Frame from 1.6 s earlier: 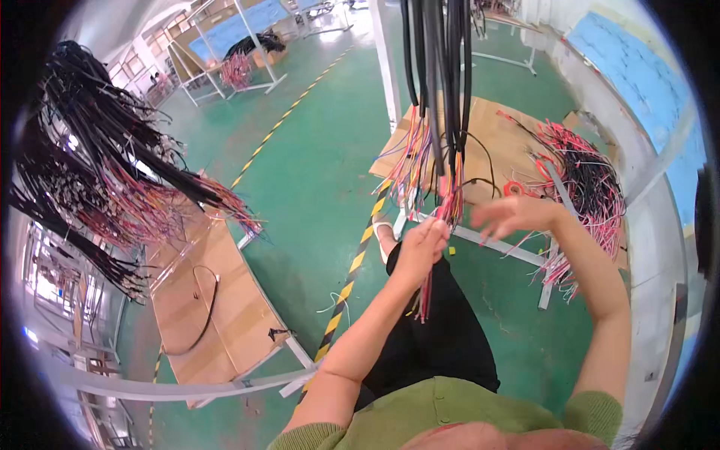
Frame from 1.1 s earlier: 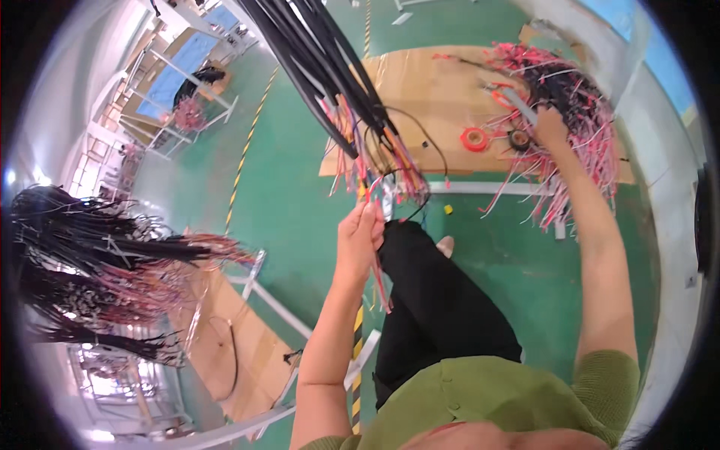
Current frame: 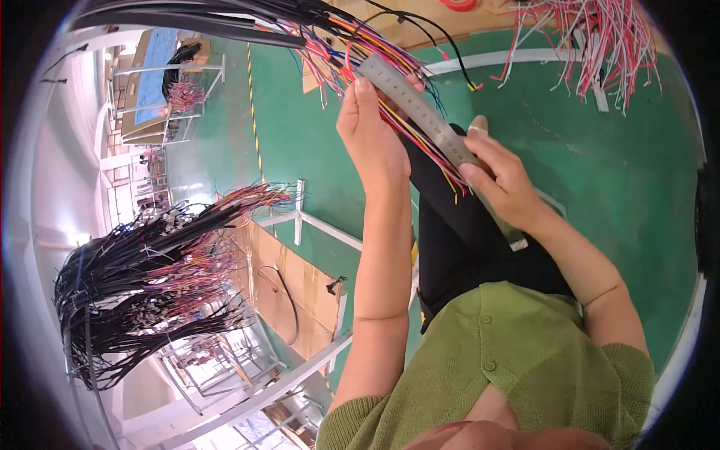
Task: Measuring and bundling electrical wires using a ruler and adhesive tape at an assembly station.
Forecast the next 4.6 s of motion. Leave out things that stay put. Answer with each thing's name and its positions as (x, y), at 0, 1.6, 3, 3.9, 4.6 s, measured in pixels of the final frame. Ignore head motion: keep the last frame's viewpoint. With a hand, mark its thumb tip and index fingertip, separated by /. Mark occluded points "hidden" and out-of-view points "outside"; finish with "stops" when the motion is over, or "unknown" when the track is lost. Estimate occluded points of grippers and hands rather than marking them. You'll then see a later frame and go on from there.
steel ruler: (444, 137) (449, 152) (435, 149) (420, 148) (428, 138)
black-sleeved bundle of colored wires: (388, 112) (376, 114) (376, 117) (372, 123) (373, 131)
left hand: (356, 79)/(387, 73) (324, 81)/(353, 69) (333, 88)/(356, 77) (335, 102)/(359, 93) (326, 112)/(353, 105)
right hand: (465, 165)/(458, 139) (438, 154)/(431, 157) (437, 155)/(428, 151) (445, 161)/(446, 155) (455, 153)/(452, 137)

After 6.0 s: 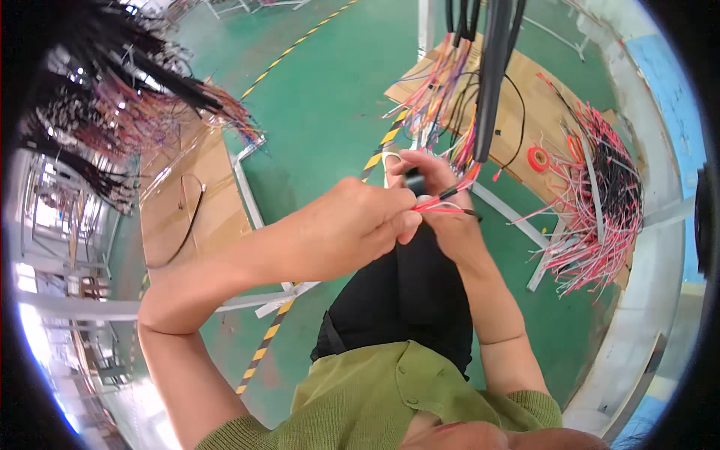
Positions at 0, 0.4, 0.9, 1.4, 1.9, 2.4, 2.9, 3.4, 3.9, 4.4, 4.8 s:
steel ruler: (595, 189) (595, 189) (595, 189) (595, 189) (595, 189) (595, 189) (595, 189) (595, 189) (595, 189) (595, 189) (591, 175)
black-sleeved bundle of colored wires: (428, 206) (394, 223) (373, 228) (383, 220) (393, 204) (393, 205) (368, 235) (395, 201) (379, 137) (432, 172) (456, 189)
black tape roll: (415, 182) (396, 203) (400, 242) (405, 243) (423, 229) (398, 170) (378, 206) hidden hidden hidden (571, 163)
left hand: (416, 214)/(396, 233) (387, 236)/(365, 265) (374, 238)/(355, 268) (372, 237)/(365, 233) (369, 220)/(367, 210) (382, 222)/(374, 234) (369, 247)/(354, 279) (377, 220)/(365, 216) (380, 166)/(380, 161) (427, 147)/(446, 158) (463, 156)/(476, 154)
right hand: (404, 201)/(403, 154) (404, 247)/(390, 175) (403, 274)/(387, 203) (395, 259)/(387, 202) (415, 265)/(398, 220) (408, 214)/(414, 183) (389, 244)/(353, 194) (406, 205)/(400, 203) (406, 275)/(408, 279) (565, 156)/(570, 161) (590, 188)/(597, 180)

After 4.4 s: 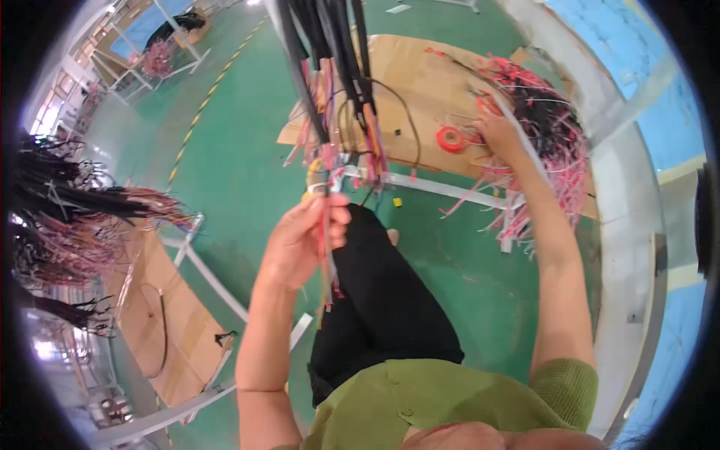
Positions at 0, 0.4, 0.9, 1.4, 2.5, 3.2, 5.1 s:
steel ruler: (524, 137) (514, 123) (413, 256) (412, 269) (447, 293) (442, 287) (319, 275)
black-sleeved bundle of colored wires: (326, 219) (357, 224) (373, 227) (384, 243) (378, 243) (378, 241) (345, 291)
left hand: (310, 199)/(336, 198) (350, 190)/(365, 178) (356, 196)/(372, 177) (361, 203)/(377, 179) (339, 171)/(363, 162) (351, 182)/(364, 166) (343, 273)/(366, 296)
right hand: (478, 119)/(486, 121) (520, 135)/(524, 123) (435, 299)/(433, 270) (426, 312)/(421, 286) (399, 288)/(379, 299) (400, 289)/(379, 301) (342, 243)/(334, 242)

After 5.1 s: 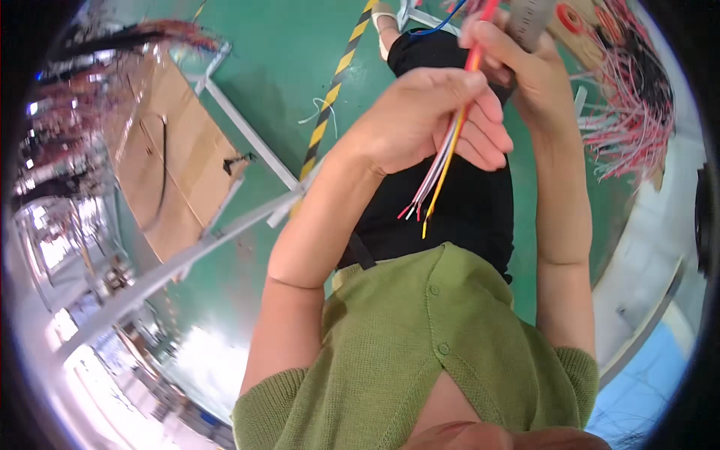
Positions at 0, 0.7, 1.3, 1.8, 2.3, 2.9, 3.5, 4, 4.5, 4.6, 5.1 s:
steel ruler: (529, 22) (537, 25) (552, 20) (551, 29) (535, 35) (439, 85) (400, 72) (392, 89) (390, 95) (390, 96) (395, 109)
black-sleeved bundle of colored wires: (464, 101) (478, 96) (485, 86) (494, 66) (469, 64) (415, 23) (401, 40) (388, 50) (388, 54) (387, 55) (393, 76)
left hand: (470, 74)/(491, 120) (448, 153)/(468, 194) (454, 170)/(458, 140) (464, 109)/(472, 122) (444, 100)/(462, 138) (387, 65)/(403, 88) (368, 83)/(391, 100) (360, 90)/(396, 102) (362, 91)/(399, 102) (362, 91)/(397, 103) (376, 122)/(407, 131)
right hand: (491, 29)/(468, 29) (509, 7)/(503, 18) (511, 7)/(514, 25) (504, 28)/(498, 40) (542, 37)/(511, 33) (461, 51)/(440, 28) (402, 31)/outside (391, 45)/(391, 5) (398, 48)/(392, 9) (397, 50)/(390, 11) (417, 31)/(399, 2)

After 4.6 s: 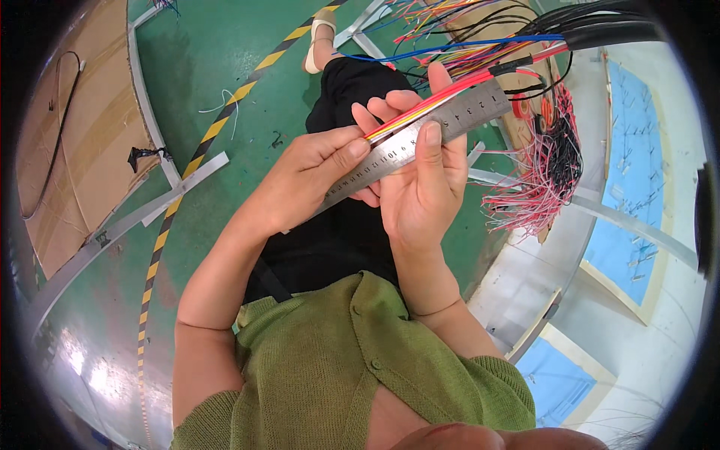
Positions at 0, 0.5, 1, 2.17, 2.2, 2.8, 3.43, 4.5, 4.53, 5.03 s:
steel ruler: (394, 154) (400, 157) (395, 166) (395, 170) (396, 169) (384, 165) (382, 165) (382, 170) (383, 170) (427, 160)
black-sleeved bundle of colored wires: (411, 114) (401, 133) (391, 141) (400, 148) (401, 147) (403, 139) (418, 140) (417, 146) (418, 146) (436, 103)
left hand: (367, 137)/(383, 155) (360, 170)/(377, 183) (346, 190)/(365, 195) (339, 212)/(363, 201) (340, 212)/(363, 200) (343, 209)/(354, 202) (348, 195)/(345, 201) (362, 184)/(363, 174) (362, 185)/(364, 173) (378, 164)/(375, 155)
right hand: (439, 125)/(434, 73) (461, 115)/(447, 70) (463, 112)/(448, 69) (466, 117)/(454, 77) (466, 117)/(455, 77) (459, 115)/(448, 75) (470, 115)/(457, 81) (472, 119)/(457, 82) (473, 119)/(458, 82) (502, 132)/(486, 101)

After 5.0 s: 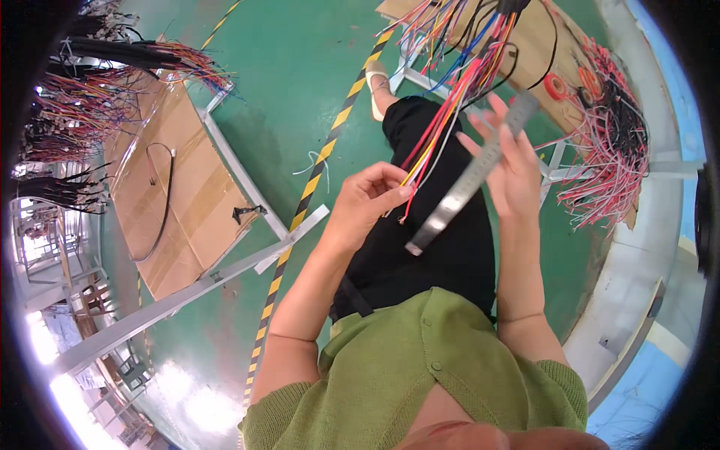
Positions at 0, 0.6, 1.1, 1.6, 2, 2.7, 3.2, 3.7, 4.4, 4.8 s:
steel ruler: (475, 174) (595, 109) stops
black-sleeved bundle of colored wires: (441, 124) (465, 105) (455, 144) (444, 167) (454, 157) (465, 149) (485, 183) (483, 172) (483, 167) (478, 180)
left hand: (409, 190)/(408, 183) (422, 195)/(417, 182) (416, 228)/(416, 214) (394, 235)/(405, 229) (397, 212)/(402, 209) (477, 278)/(476, 270) (484, 291)/(473, 287) (409, 230)/(407, 227) (467, 190)/(475, 203) (464, 213)/(464, 237)
right hand: (508, 124)/(492, 101) (608, 61)/(611, 62) (489, 77)/(458, 75) (482, 82)/(459, 87) (480, 87)/(461, 91) (481, 83)/(468, 79) unknown

